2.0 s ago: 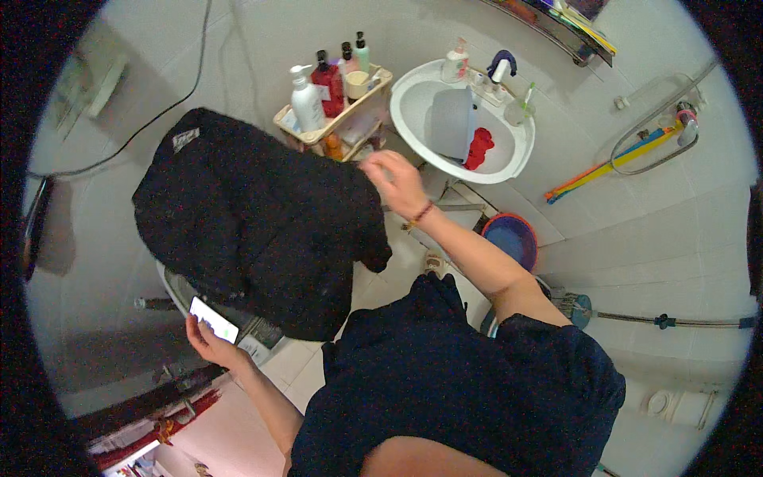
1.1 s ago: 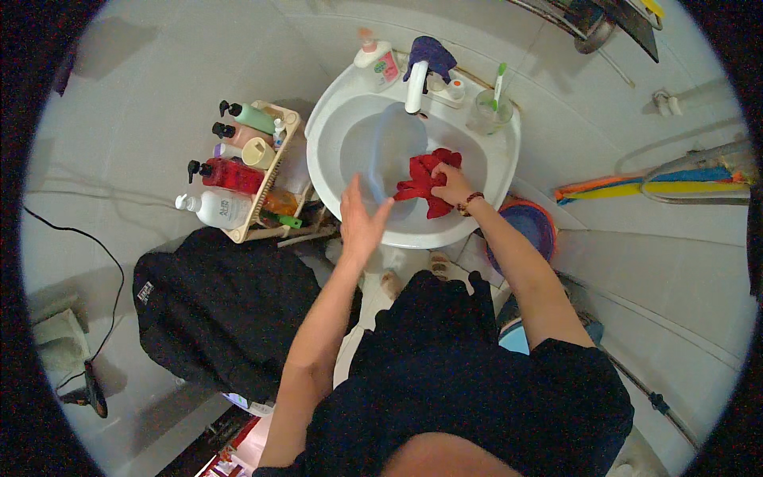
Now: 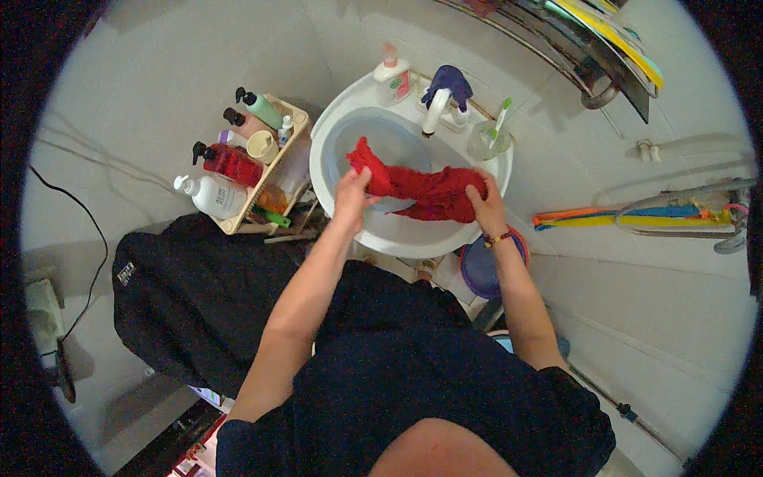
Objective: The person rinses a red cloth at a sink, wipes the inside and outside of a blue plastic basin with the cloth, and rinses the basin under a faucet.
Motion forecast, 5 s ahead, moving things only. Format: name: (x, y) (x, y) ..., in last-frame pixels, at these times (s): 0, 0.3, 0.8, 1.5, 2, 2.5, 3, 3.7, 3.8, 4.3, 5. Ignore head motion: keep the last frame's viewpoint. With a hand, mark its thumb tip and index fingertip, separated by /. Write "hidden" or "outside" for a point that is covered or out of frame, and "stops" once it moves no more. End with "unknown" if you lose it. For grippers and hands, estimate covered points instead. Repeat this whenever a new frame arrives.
red cloth: (420, 188) (429, 162) (475, 200) (461, 213) (460, 204) (452, 190) (456, 190) (512, 181) (510, 172) (480, 176) (483, 174)
left hand: (368, 167)/(376, 165) (390, 144)/(413, 138) (432, 198)/(448, 207) (434, 202)/(461, 209) (462, 215)/(463, 210) (451, 206)/(443, 191) (399, 154)/(433, 168) (467, 199)/(479, 203) (467, 203)/(478, 208) (463, 229)/(464, 229) (458, 201)/(468, 195)
right hand: (467, 188)/(473, 172) (413, 197)/(424, 160) (499, 201)/(502, 178) (494, 183)/(494, 170) (446, 180)/(453, 181) (441, 172)/(448, 173) (433, 184)/(440, 183) (436, 163)/(444, 172) (428, 167)/(437, 173) (419, 188)/(428, 185) (434, 148)/(438, 157)

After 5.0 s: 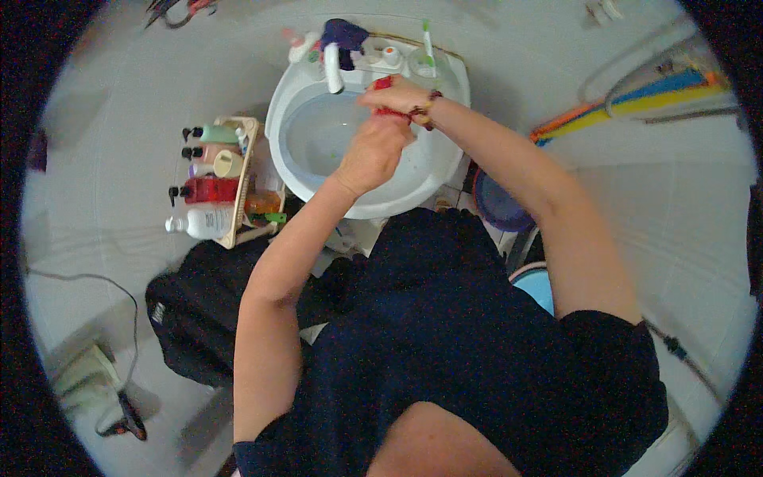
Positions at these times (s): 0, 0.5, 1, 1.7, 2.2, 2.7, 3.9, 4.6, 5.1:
red cloth: (387, 110) (426, 143) (401, 191) (429, 171) (278, 210) (214, 234) (306, 225) (267, 234) (246, 250)
translucent light blue plastic basin: (327, 138) (327, 138) (327, 138) (332, 137) (278, 160) (251, 221) (261, 200) (231, 172) (220, 181)
left hand: (400, 145)/(408, 135) (410, 148)/(392, 127) (351, 230)/(354, 226) (357, 178)/(350, 172) (290, 212)/(290, 207) (261, 255)/(263, 251) (222, 255)/(236, 223) (213, 215)/(240, 198) (204, 236)/(229, 218)
right hand: (361, 102)/(373, 108) (439, 138)/(418, 116) (413, 219)/(393, 214) (432, 157)/(428, 142) (301, 239)/(271, 237) (253, 251)/(227, 256) (331, 244)/(304, 247) (296, 259)/(278, 266) (278, 277)/(254, 284)

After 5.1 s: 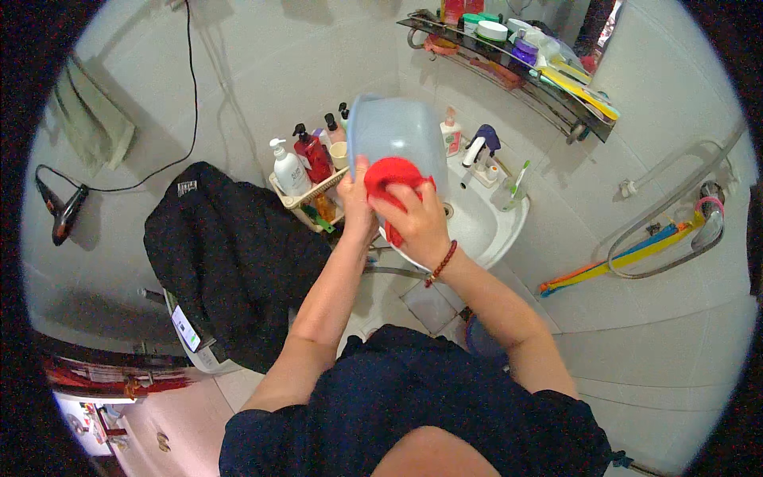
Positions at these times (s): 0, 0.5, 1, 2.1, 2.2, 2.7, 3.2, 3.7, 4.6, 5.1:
red cloth: (395, 184) (472, 149) (474, 217) (516, 212) (493, 211) (413, 253) (401, 219) (397, 219) (338, 218) (341, 195)
translucent light blue plastic basin: (397, 143) (386, 138) (379, 158) (407, 205) (410, 205) (428, 221) (399, 198) (379, 212) (425, 198) (420, 194)
left hand: (358, 158)/(376, 167) (323, 170)/(346, 157) (376, 213)/(363, 214) (367, 242)/(369, 222) (374, 243)/(375, 223) (381, 246)/(370, 207) (366, 236)/(344, 197) (355, 243)/(331, 211) (357, 227)/(348, 208) (355, 229)/(346, 197)
right hand: (389, 218)/(377, 207) (478, 145)/(487, 133) (501, 192)/(476, 191) (519, 192)/(523, 180) (500, 192)/(506, 179) (415, 254)/(401, 249) (408, 224)/(398, 211) (424, 175)/(416, 168) (348, 231)/(333, 214) (355, 201)/(337, 185)

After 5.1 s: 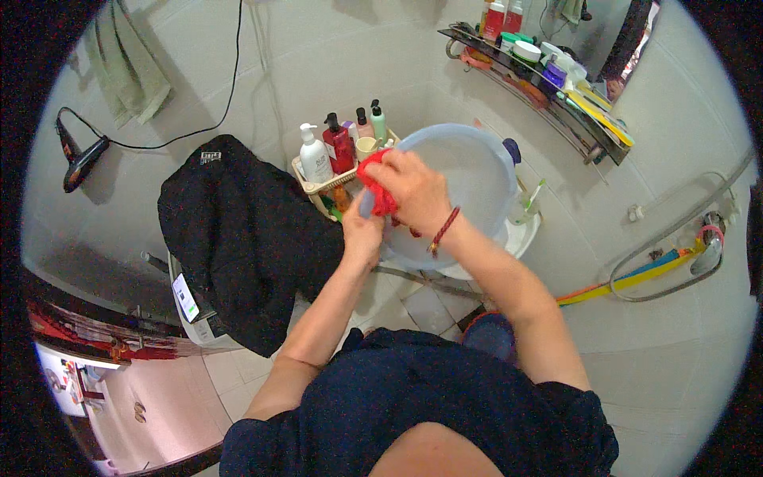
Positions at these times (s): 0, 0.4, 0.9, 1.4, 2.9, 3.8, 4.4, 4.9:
red cloth: (378, 180) (454, 168) (464, 183) (468, 202) (445, 221) (435, 193) (433, 215) (426, 206)
translucent light blue plastic basin: (448, 193) (383, 181) (405, 185) (413, 207) (418, 248) (460, 233) (443, 236) (451, 228)
left hand: (382, 218)/(377, 186) (337, 218)/(325, 189) (350, 209)/(325, 186) (368, 178)/(370, 170) (416, 203)/(413, 184) (403, 217)/(408, 206) (394, 227)/(392, 221) (392, 224)/(391, 218)
right hand: (390, 188)/(376, 169) (480, 150)/(483, 138) (465, 169)/(471, 147) (471, 185)/(470, 161) (453, 201)/(451, 188) (421, 193)/(415, 168) (440, 172)/(438, 149) (419, 188)/(411, 162)

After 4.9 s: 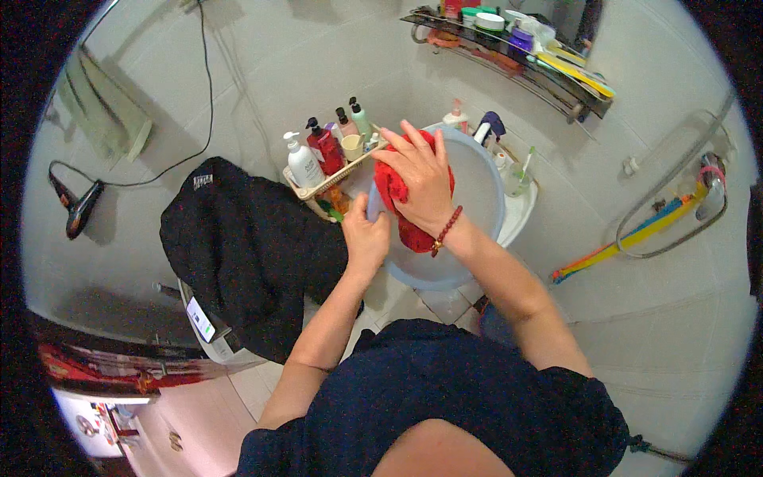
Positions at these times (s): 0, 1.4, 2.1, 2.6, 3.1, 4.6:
red cloth: (408, 191) (427, 215) (431, 217) (433, 221) (450, 204) (480, 203)
translucent light blue plastic basin: (439, 209) (425, 231) (442, 234) (446, 232) (459, 223) (490, 231)
left hand: (379, 214)/(378, 208) (410, 196)/(401, 185) (413, 202)/(408, 188) (422, 212)/(420, 191) (413, 210)/(410, 191) (455, 241)/(455, 222)
right hand: (399, 175)/(385, 150) (430, 186)/(429, 165) (424, 186)/(425, 166) (426, 189)/(422, 166) (435, 164)/(434, 142) (494, 154)/(488, 162)

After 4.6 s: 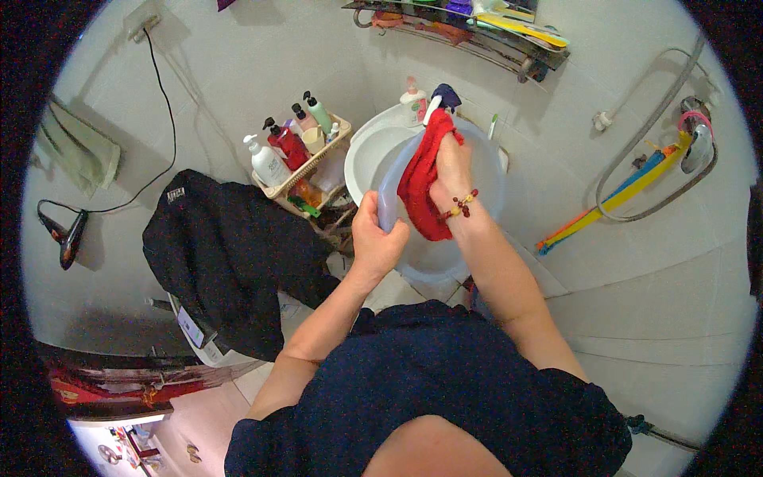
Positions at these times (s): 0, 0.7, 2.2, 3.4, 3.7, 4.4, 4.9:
red cloth: (424, 176) (425, 193) (439, 160) (427, 136) (414, 183) (424, 186) (396, 187)
translucent light blue plastic basin: (439, 205) (428, 181) (429, 197) (430, 158) (412, 154) (425, 157) (417, 151)
left hand: (401, 220)/(398, 199) (383, 219)/(375, 209) (380, 192)/(375, 188) (361, 184)/(353, 169) (342, 177)/(331, 155) (359, 171)/(348, 167) (356, 165)/(349, 170)
right hand: (434, 123)/(429, 132) (376, 166)/(368, 167) (429, 102)/(427, 89) (430, 101)/(419, 93) (372, 191)/(356, 190) (377, 213)/(368, 205) (421, 202)/(422, 170)

